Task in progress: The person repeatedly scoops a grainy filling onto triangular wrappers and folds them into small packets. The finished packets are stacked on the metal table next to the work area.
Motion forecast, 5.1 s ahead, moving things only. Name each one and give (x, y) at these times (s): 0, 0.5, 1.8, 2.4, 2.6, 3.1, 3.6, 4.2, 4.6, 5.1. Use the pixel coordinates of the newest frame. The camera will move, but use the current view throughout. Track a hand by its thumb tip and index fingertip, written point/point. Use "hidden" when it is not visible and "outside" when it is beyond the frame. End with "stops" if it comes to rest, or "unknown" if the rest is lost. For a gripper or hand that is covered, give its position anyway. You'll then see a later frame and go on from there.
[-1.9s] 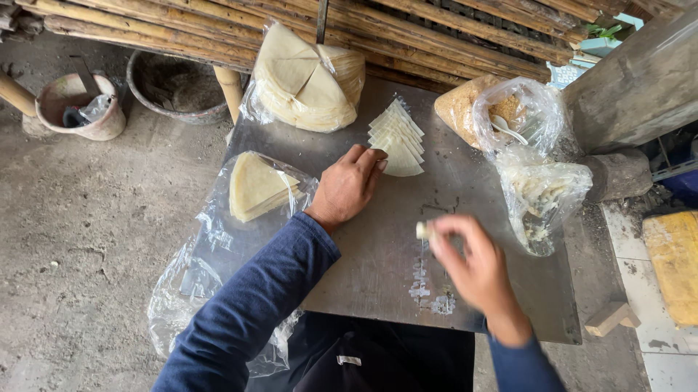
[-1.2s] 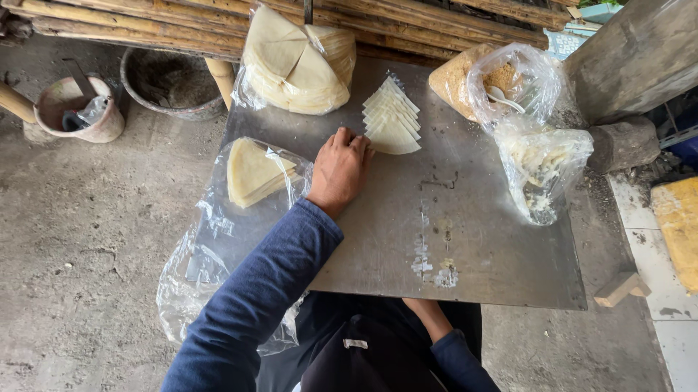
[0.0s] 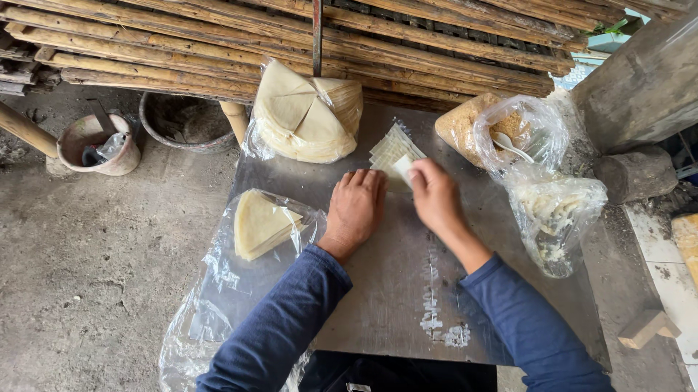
white plastic spoon: (510, 146) (510, 146) (511, 136) (530, 137) (502, 168) (428, 225) (418, 229) (497, 172) (486, 140) (486, 140)
triangular pastry wrapper: (402, 180) (402, 180) (410, 227) (409, 229) (410, 229) (407, 229) (407, 228) stops
small white wrapper scrap: (404, 167) (434, 148) hidden hidden hidden hidden hidden hidden hidden hidden
left hand: (385, 183)/(381, 175) (382, 189)/(381, 179) (391, 233)/(386, 218) (391, 233)/(386, 217) (392, 232)/(385, 219) (385, 232)/(383, 218) (385, 234)/(381, 219) (385, 233)/(384, 217) (388, 224)/(391, 216) (389, 231)/(387, 221)
right hand: (412, 170)/(413, 167) (442, 160)/(441, 152) (523, 148)/(524, 145) (553, 153)/(548, 150) (525, 182)/(519, 178) (459, 234)/(457, 225) (447, 249)/(440, 234) (525, 193)/(527, 186) (473, 199)/(479, 184) (427, 243)/(421, 235)

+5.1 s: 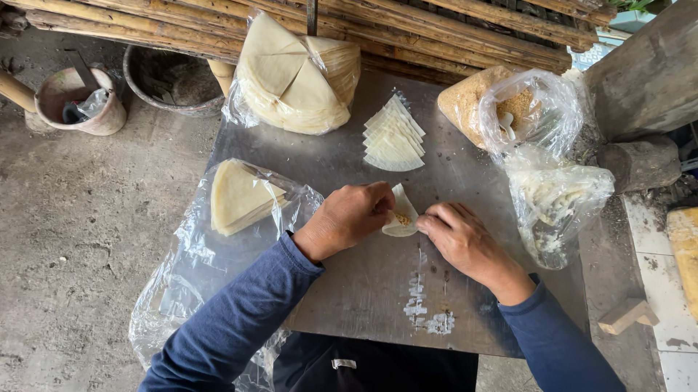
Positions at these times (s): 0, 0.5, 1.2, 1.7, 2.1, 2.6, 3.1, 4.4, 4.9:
left hand: (387, 216)/(385, 205) (387, 213)/(384, 208) (389, 215)/(388, 212) (387, 240)/(393, 212) (387, 232)/(391, 212) (380, 219)/(394, 205) (396, 208)/(390, 197) (396, 207)/(393, 198) (390, 199)/(390, 187)
right hand: (426, 231)/(420, 223) (420, 222)/(415, 214) (404, 230)/(403, 218) (404, 232)/(398, 220) (402, 229)/(398, 216) (408, 221)/(406, 216) (405, 219)/(401, 213) (399, 215)/(403, 210) (402, 211)/(404, 206)

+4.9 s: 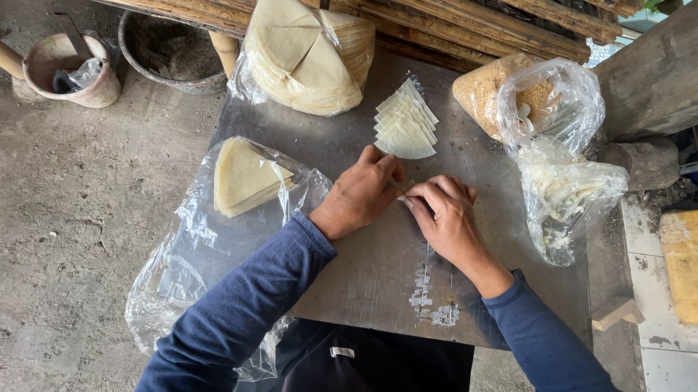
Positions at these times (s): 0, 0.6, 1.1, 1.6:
triangular pastry wrapper: (405, 195) (405, 187) (406, 181) (413, 174)
left hand: (396, 190)/(396, 177) (398, 184)/(396, 176) (391, 180)/(402, 163) (392, 181)/(404, 166)
right hand: (407, 202)/(410, 197) (412, 196)/(412, 188) (410, 205)/(417, 175) (414, 190)/(414, 170)

